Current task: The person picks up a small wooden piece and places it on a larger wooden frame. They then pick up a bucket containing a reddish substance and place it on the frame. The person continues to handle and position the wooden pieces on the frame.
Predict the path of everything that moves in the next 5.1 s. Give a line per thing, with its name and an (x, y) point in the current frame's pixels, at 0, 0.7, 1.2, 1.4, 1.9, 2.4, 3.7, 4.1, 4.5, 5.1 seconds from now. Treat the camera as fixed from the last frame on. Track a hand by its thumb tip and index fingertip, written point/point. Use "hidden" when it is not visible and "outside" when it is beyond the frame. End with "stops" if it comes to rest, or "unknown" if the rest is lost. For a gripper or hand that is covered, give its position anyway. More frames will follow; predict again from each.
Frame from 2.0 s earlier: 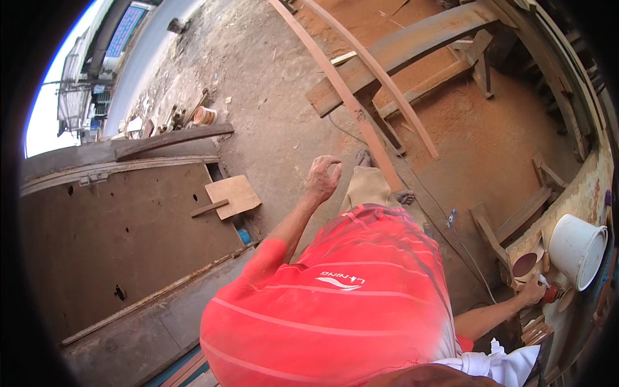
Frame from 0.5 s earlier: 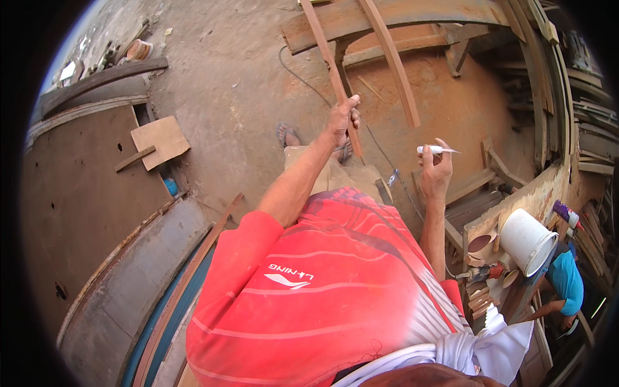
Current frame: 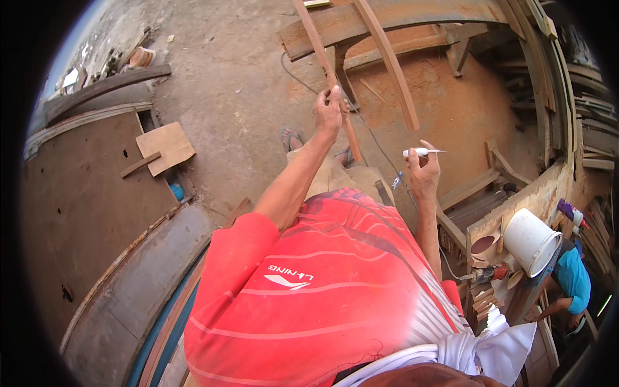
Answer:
small white glue bottle: (420, 153) (414, 155) (408, 151) (389, 112) (360, 22) (366, 28) (336, 12) (336, 12) (336, 12) hidden
left hand: (337, 86)/(338, 92) (343, 86)/(339, 91) (329, 84)/(338, 93) (286, 116)/(291, 121) (212, 194)/(218, 198) (212, 141)/(217, 145) (161, 75)/(163, 81) outside/(178, 2) outside outside
right hand: (411, 150)/(420, 142) (406, 155)/(414, 146) (400, 149)/(407, 139) (379, 113)/(389, 105) (350, 23)/(360, 21) (357, 28)/(373, 26) outside outside outside unknown

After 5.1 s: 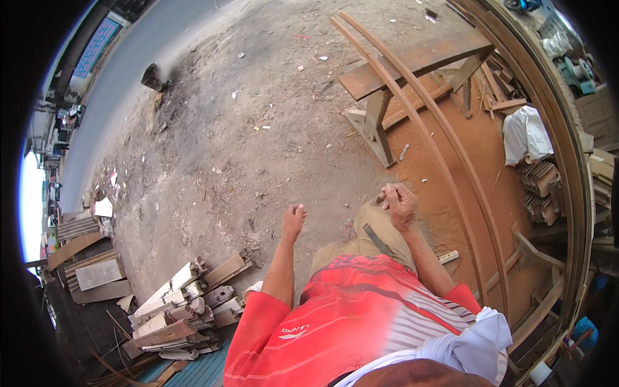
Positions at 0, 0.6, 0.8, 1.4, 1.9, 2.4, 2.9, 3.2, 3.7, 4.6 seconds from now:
left hand: (302, 207)/(302, 209) (266, 204)/(271, 211) (263, 191)/(268, 197) (222, 106)/(224, 110) (245, 46)/(246, 52) (260, 24)/(259, 28) outside outside outside outside
right hand: (387, 189)/(388, 182) (306, 56)/(307, 45) (285, 27)/(287, 15) (269, 21)/(273, 18) outside outside outside outside outside outside

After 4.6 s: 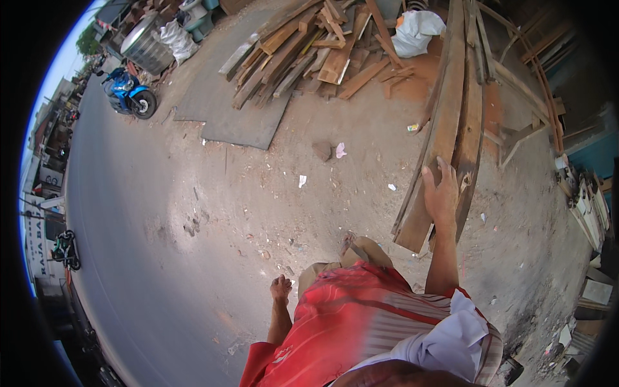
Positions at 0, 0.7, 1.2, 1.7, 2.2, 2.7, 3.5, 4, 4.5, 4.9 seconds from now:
short wooden offcut: hidden hidden (329, 22) (329, 22) (329, 22) (329, 22) (331, 25) (325, 14) (340, 22) (304, 78)
left hand: (283, 273)/(285, 276) (270, 178)/(271, 183) (288, 144)/(287, 151) (303, 100)/(304, 108) (316, 74)/(315, 79) (341, 49)/(339, 51) (342, 42)/(342, 45) (328, 26)/(332, 29) (329, 53)/(330, 57) (288, 73)/(298, 81)
right hand: (427, 169)/(443, 158) (399, 119)/(410, 115) (370, 205)/(373, 214) (386, 143)/(386, 150) (367, 164)/(364, 171) (347, 131)/(344, 139) (344, 108)/(343, 119) (348, 104)/(349, 115) (338, 99)/(352, 97) (302, 112)/(319, 107)

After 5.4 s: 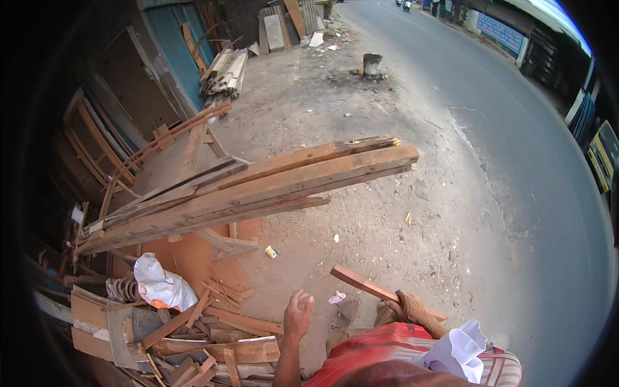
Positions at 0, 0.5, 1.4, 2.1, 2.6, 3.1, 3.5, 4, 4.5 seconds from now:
short wooden offcut: (385, 293) (479, 250) (472, 154) (427, 83) (383, 72) (327, 60) (290, 57) (255, 64) (217, 70)
left hand: (318, 300)/(308, 292) (446, 221)/(442, 217) (456, 138)/(459, 144) (406, 88)/(411, 90) (373, 80)/(369, 87) (320, 70)/(317, 73) (286, 61)/(283, 63) (249, 72)/(249, 75) (218, 75)/(217, 81)
right hand: (388, 305)/(398, 299) (464, 273)/(469, 266) (476, 181)/(477, 178) (436, 111)/(433, 107) (393, 91)/(389, 87) (346, 74)/(342, 71) (305, 66)/(306, 70) (267, 70)/(269, 73) (231, 75)/(230, 75)

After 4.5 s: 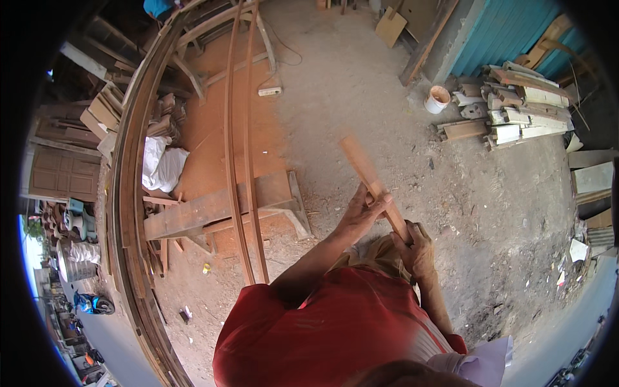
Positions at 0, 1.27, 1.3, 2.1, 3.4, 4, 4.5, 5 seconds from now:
long reddish wooden strip with a knot: (248, 121) (248, 121) (248, 121) (248, 121) (248, 121) (252, 9) stops
short wooden offcut: (382, 198) (294, 18) (294, 15) outside (262, 6) stops
left hand: (385, 194)/(379, 182) (289, 8)/(290, 16) (289, 5)/(290, 14) outside (265, 8)/(256, 8) (262, 11)/(252, 10) stops
right hand: (392, 236)/(403, 221) outside outside outside (260, 2)/(261, 5) stops

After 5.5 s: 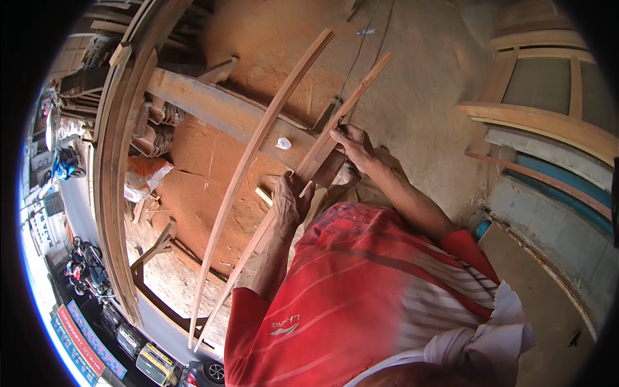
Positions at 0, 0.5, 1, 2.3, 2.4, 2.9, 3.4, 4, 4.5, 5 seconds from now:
long reddish wooden strip with a knot: (268, 219) (267, 217) (267, 213) (263, 216) (263, 220) (254, 228) (263, 212) (268, 211) (248, 242) (243, 267)
short wooden offcut: (305, 172) (307, 172) (306, 165) (306, 173) (307, 175) (298, 181) (308, 168) (302, 173) (318, 204) (388, 249)
left hand: (312, 185)/(293, 172) (310, 184)/(291, 175) (310, 184)/(291, 176) (309, 184)/(289, 175) (308, 187)/(290, 178) (302, 188)/(273, 188) (278, 185)/(287, 179) (280, 184)/(287, 178) (314, 226)/(311, 206) (382, 262)/(382, 251)
right hand: (332, 129)/(336, 136) (340, 115)/(338, 118) (343, 111)/(341, 114) (356, 123)/(333, 110) (355, 126)/(333, 113) (348, 130)/(325, 121) (343, 136)/(321, 124) (344, 131)/(323, 119) (339, 129)/(315, 114) (370, 229)/(347, 218)

